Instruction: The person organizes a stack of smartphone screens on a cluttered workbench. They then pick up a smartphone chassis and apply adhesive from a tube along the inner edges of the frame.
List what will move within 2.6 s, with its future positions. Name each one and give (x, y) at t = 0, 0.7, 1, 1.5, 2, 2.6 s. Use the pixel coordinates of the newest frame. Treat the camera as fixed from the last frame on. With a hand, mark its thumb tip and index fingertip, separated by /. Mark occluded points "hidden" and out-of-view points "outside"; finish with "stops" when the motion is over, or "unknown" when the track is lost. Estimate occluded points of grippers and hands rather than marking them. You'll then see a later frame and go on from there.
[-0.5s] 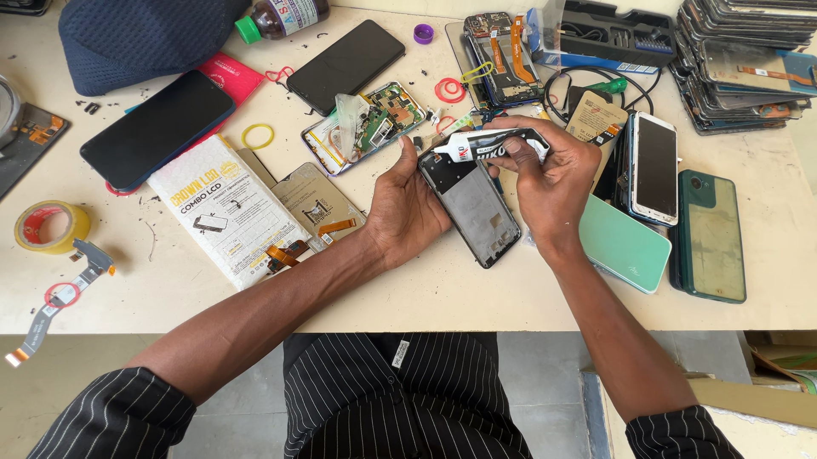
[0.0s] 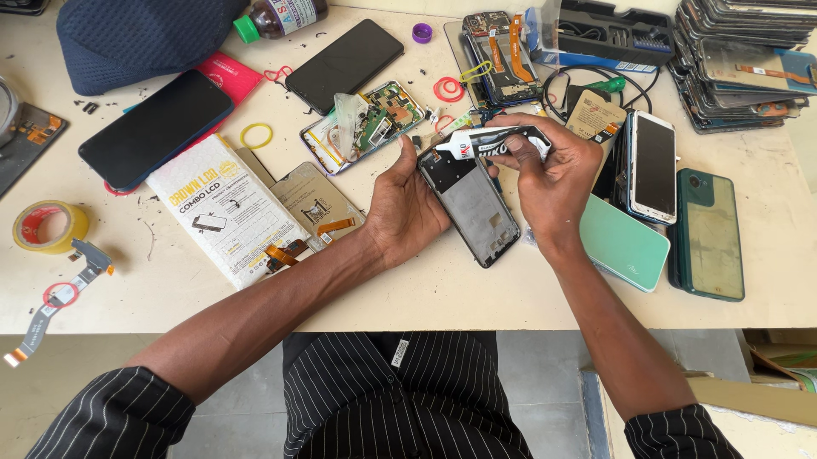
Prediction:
black and white adhesive tube: (492, 143) (491, 145) (490, 146) (516, 133) stops
right hand: (511, 140)/(497, 116) (513, 140)/(498, 118) (507, 138)/(496, 119) (534, 128)/(523, 109) stops

